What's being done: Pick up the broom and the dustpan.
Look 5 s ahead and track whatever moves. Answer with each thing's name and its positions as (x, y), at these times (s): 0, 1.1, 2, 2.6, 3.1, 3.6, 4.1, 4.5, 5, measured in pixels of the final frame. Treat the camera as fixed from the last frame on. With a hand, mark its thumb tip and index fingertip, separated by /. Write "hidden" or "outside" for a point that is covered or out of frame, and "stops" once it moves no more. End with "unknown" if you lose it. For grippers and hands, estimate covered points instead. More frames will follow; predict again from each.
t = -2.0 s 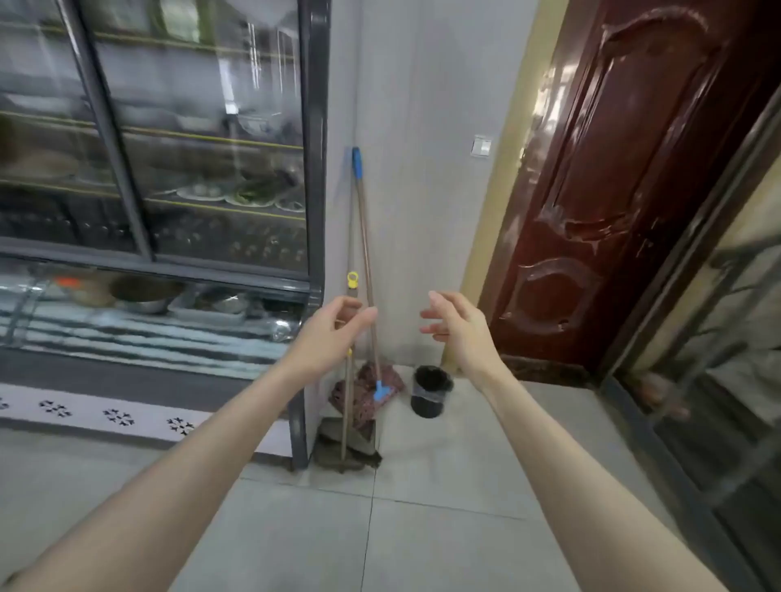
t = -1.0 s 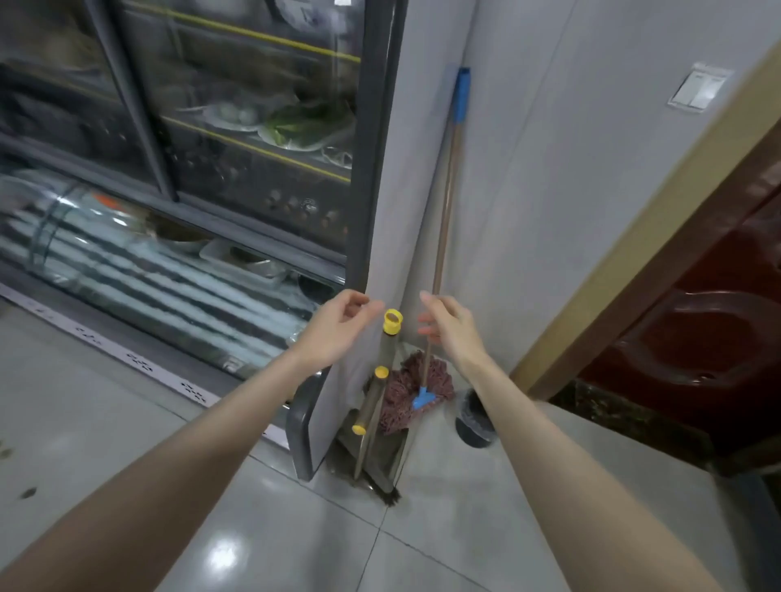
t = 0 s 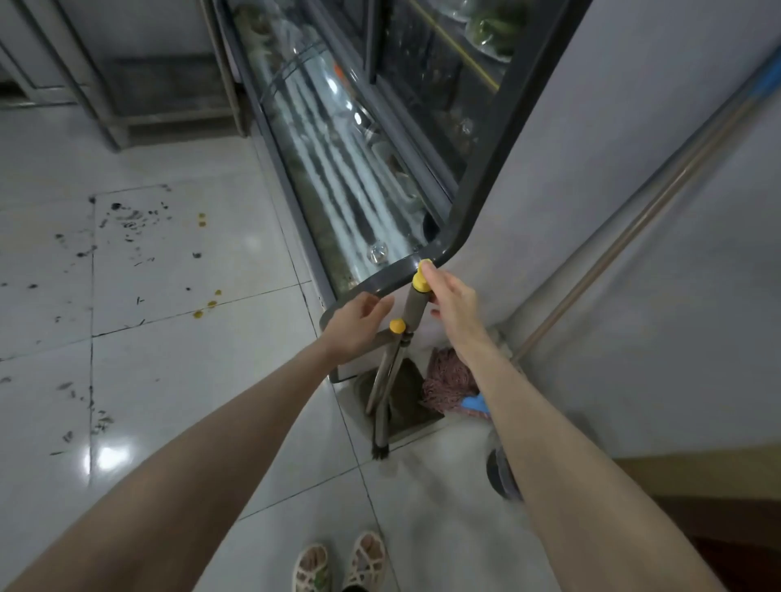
gray broom with yellow-tipped handle: (397, 354) (401, 353) (412, 360) (400, 373) (398, 397) (385, 441) (344, 489) (313, 500) (336, 518)
gray long-handled dustpan: (393, 393) (403, 386) (391, 398) (380, 422) (366, 452) (347, 534) outside outside outside
left hand: (392, 294)/(383, 303) (403, 317)/(383, 340) (377, 343)/(358, 359) (370, 363)/(357, 385) (374, 402)/(357, 443) (362, 481)/(339, 523) outside outside outside
right hand: (419, 263)/(411, 282) (427, 265)/(417, 280) (454, 267)/(442, 283) (424, 305)/(414, 322) (404, 358)/(411, 358) (378, 476)/(389, 485) outside outside outside

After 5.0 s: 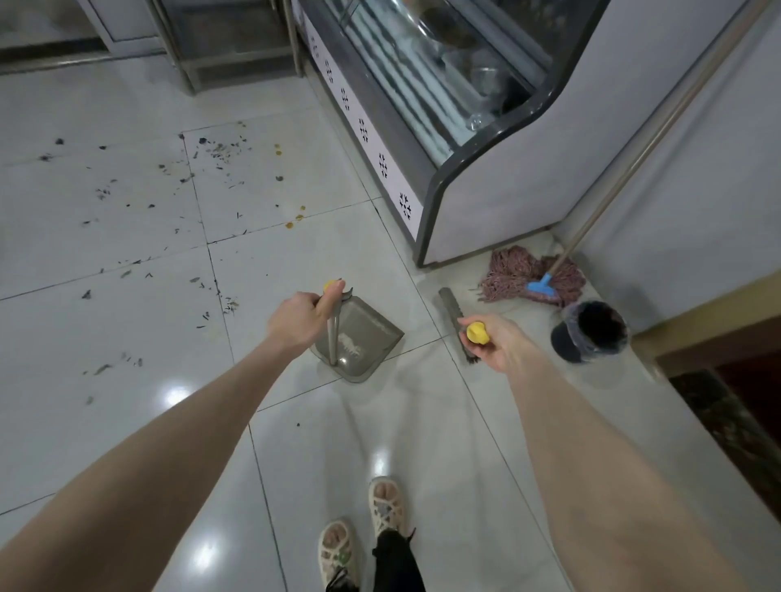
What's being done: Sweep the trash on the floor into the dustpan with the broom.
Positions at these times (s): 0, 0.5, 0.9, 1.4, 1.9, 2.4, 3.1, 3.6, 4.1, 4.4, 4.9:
gray broom with yellow-tipped handle: (459, 325) (449, 303) (402, 303) (370, 311) (239, 360) (239, 368) (45, 378) (25, 427) outside outside outside
gray long-handled dustpan: (355, 337) (356, 310) (334, 309) (253, 320) (127, 334) (76, 341) outside outside outside outside outside
left hand: (342, 279)/(320, 321) (327, 269)/(315, 304) (296, 270)/(289, 306) (214, 273)/(209, 313) (96, 277)/(92, 320) (35, 275)/(36, 322) outside outside outside outside outside
right hand: (456, 323)/(463, 322) (450, 309)/(455, 310) (392, 329)/(399, 324) (380, 322)/(383, 319) (244, 379)/(251, 374) (248, 377)/(252, 371) (42, 398)/(48, 392) (34, 437)/(31, 435) outside outside outside

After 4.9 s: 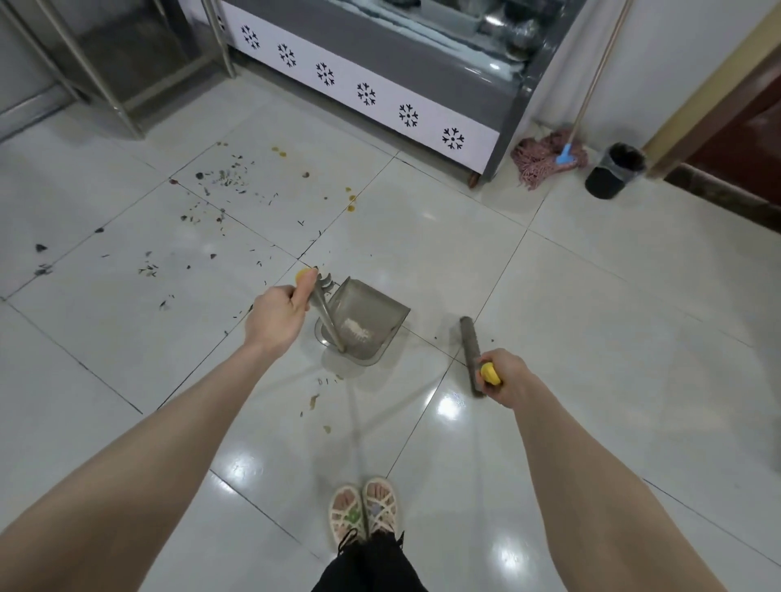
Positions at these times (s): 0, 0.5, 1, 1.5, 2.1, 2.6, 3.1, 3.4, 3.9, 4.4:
gray broom with yellow-tipped handle: (473, 359) (399, 361) (274, 362) (245, 437) (155, 421) (139, 334) (124, 323) (130, 273) (171, 247) (262, 220)
gray long-handled dustpan: (360, 321) (318, 320) (180, 305) (135, 335) (85, 310) (67, 245) (63, 224) (68, 200) (80, 172) (158, 158)
left hand: (313, 265)/(306, 313) (263, 257)/(259, 305) (151, 237)/(144, 282) (95, 262)/(101, 300) (37, 233)/(48, 277) (47, 183)/(53, 222) (40, 148)/(39, 192) (34, 130)/(36, 177) (57, 112)/(64, 159) (124, 104)/(125, 148)
right hand: (476, 366)/(480, 360) (398, 367)/(402, 363) (293, 371)/(294, 372) (249, 438)/(259, 438) (158, 400)/(155, 400) (155, 344)/(150, 346) (135, 313)/(134, 311) (145, 272)/(138, 273) (178, 249)/(177, 246) (259, 226)/(262, 228)

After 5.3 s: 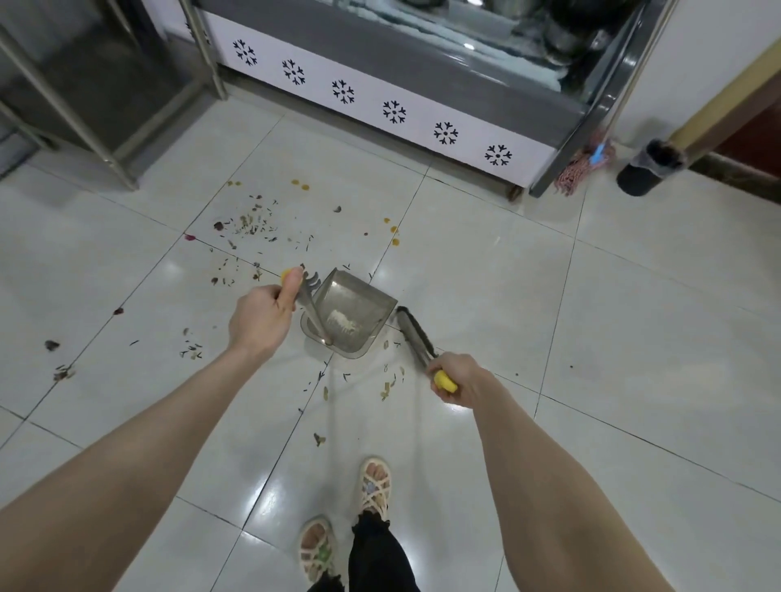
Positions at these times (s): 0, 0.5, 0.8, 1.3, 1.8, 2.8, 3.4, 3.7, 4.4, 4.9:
gray broom with yellow-tipped handle: (420, 345) (446, 319) (429, 292) (384, 320) (379, 375) (270, 359) (289, 397) (226, 388) (161, 348) (120, 478)
gray long-handled dustpan: (348, 312) (328, 323) (329, 300) (300, 314) (210, 369) (161, 354) (115, 350) (67, 316) (20, 304) outside
left hand: (296, 262)/(294, 312) (265, 284)/(267, 328) (272, 275)/(272, 317) (241, 280)/(241, 324) (150, 317)/(152, 360) (90, 313)/(97, 354) (57, 296)/(67, 338) (3, 261)/(22, 303) outside outside
right hand: (427, 374)/(431, 370) (442, 339)/(448, 339) (409, 314)/(417, 316) (387, 351)/(394, 350) (376, 412)/(386, 408) (270, 381)/(273, 381) (294, 395)/(297, 393) (220, 378)/(222, 379) (181, 354)/(171, 357) (135, 474)/(128, 479)

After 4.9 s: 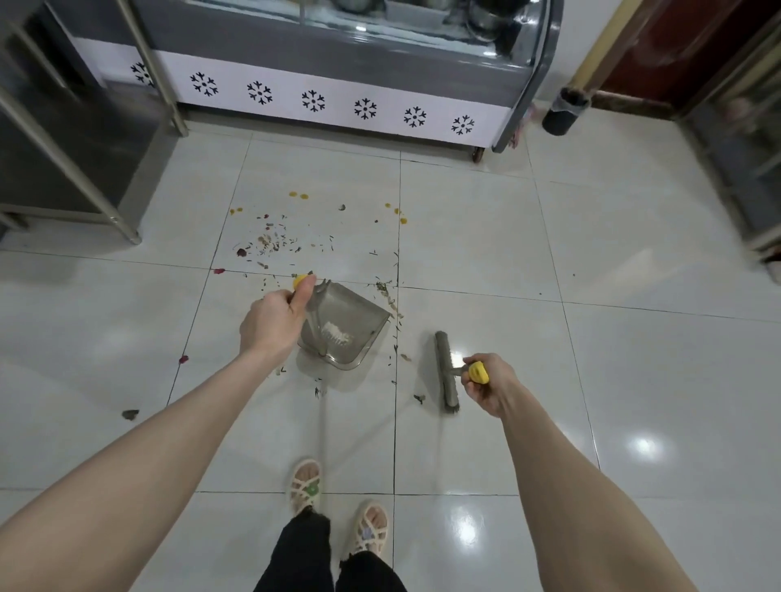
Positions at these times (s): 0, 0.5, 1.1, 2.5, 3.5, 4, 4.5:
gray broom with yellow-tipped handle: (455, 371) (367, 359) (337, 295) (347, 217) (429, 177) (396, 174) (395, 153)
gray long-handled dustpan: (342, 325) (280, 293) (244, 257) (268, 190) (354, 151) (350, 152) (332, 146)
left hand: (309, 271)/(297, 312) (247, 245)/(236, 285) (217, 207)/(205, 250) (234, 146)/(229, 189) (321, 114)/(314, 161) (311, 115)/(307, 161) (295, 110)/(293, 156)
right hand: (464, 364)/(466, 365) (371, 345)/(372, 344) (357, 296)/(359, 299) (363, 208)/(364, 206) (431, 174)/(432, 175) (400, 175)/(404, 170) (403, 151)/(404, 149)

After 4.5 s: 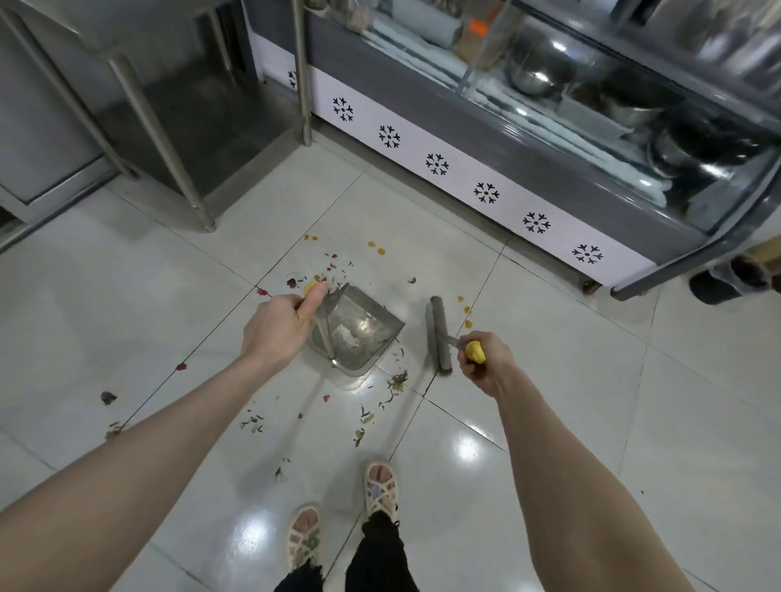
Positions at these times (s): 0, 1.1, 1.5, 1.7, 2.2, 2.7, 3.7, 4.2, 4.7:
gray broom with yellow-tipped handle: (449, 341) (491, 249) (482, 214) (479, 217) (445, 255) (387, 335) (333, 369) (414, 381) (419, 440)
gray long-handled dustpan: (355, 330) (417, 261) (430, 227) (428, 223) (398, 254) (323, 357) (248, 404) (276, 424) (307, 446)
left hand: (323, 279)/(306, 316) (384, 214)/(368, 261) (394, 191)/(381, 235) (389, 191)/(381, 231) (358, 223)/(343, 267) (265, 321)/(261, 365) (189, 383)/(194, 424) (219, 391)/(223, 433) (222, 424)/(232, 463)
right hand: (460, 343)/(464, 342) (500, 246)/(508, 244) (483, 227)/(482, 229) (479, 232)/(481, 233) (449, 275)/(450, 276) (408, 350)/(407, 350) (346, 374)/(348, 370) (419, 376)/(428, 374) (411, 422)/(419, 419)

